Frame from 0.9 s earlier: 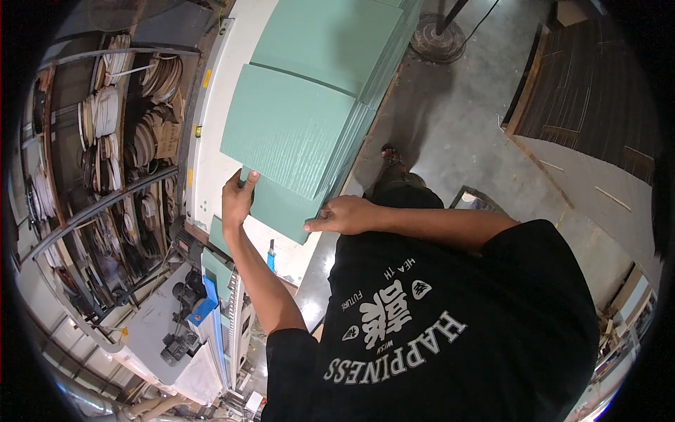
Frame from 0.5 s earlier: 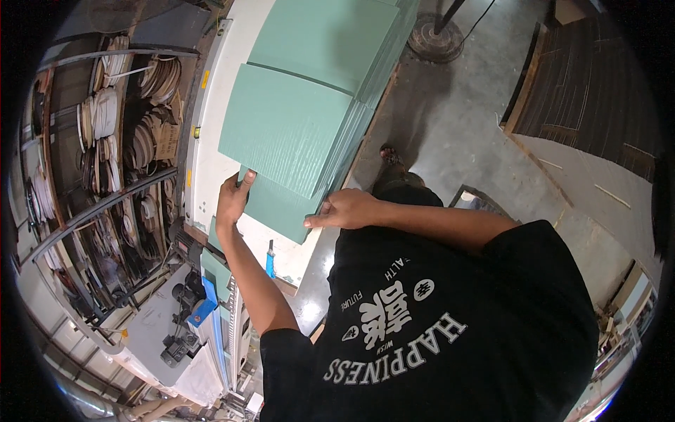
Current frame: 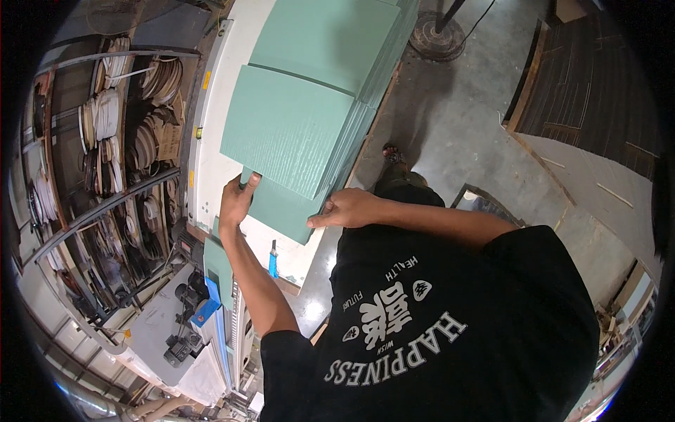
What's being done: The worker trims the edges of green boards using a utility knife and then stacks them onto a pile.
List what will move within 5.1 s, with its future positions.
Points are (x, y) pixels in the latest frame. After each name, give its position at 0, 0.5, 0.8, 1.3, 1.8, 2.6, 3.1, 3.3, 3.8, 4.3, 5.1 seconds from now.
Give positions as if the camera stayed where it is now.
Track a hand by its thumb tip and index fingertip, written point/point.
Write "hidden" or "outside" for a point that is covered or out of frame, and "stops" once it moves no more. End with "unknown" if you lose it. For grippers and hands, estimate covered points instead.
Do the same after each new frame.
bunch of small green boards: (217, 251) (217, 251) (217, 251) (217, 251) (217, 251) (217, 251) (222, 267) (222, 266) (225, 255) (228, 232) (237, 226)
left hand: (260, 172)/(249, 176) (261, 169)/(252, 173) (215, 190)/(224, 174) (269, 190)/(275, 177) (276, 244)/(282, 236) (233, 279)/(230, 293) (232, 275)/(227, 286) (233, 270)/(227, 281) (235, 251)/(228, 265) (232, 232)/(216, 241) (234, 230)/(220, 214)
right hand: (313, 228)/(333, 225) (313, 213)/(332, 223) (320, 203)/(341, 218) (341, 179)/(349, 184) (382, 188)/(382, 192) (357, 231)/(359, 219) (372, 238)/(372, 226) (364, 236)/(365, 222) (356, 237)/(356, 223) (361, 240)/(362, 225) (364, 248)/(367, 234)

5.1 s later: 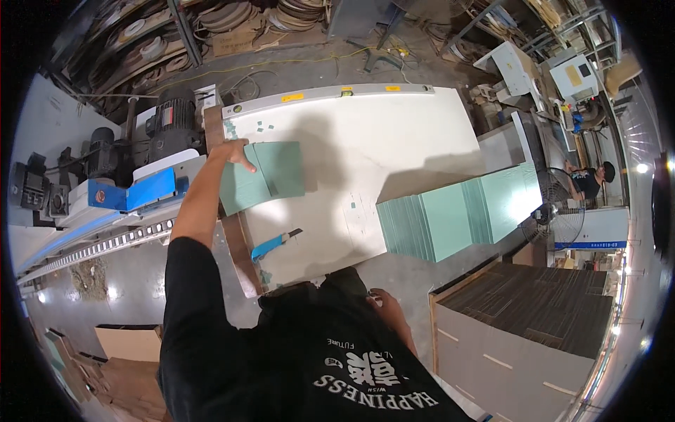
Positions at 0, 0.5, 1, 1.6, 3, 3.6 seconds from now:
bunch of small green boards: (258, 175) (279, 198) (287, 196) (311, 199) (310, 203) (306, 200)
left hand: (250, 174)/(244, 144) (265, 204)/(263, 171) (275, 205)/(271, 179) (306, 220)/(309, 183) (301, 221)/(292, 190) (302, 220)/(280, 176)
right hand: (368, 299)/(372, 290) (343, 251)/(359, 226) (336, 224)/(338, 214) (330, 202)/(330, 196) (326, 222)/(333, 196) (313, 223)/(339, 194)

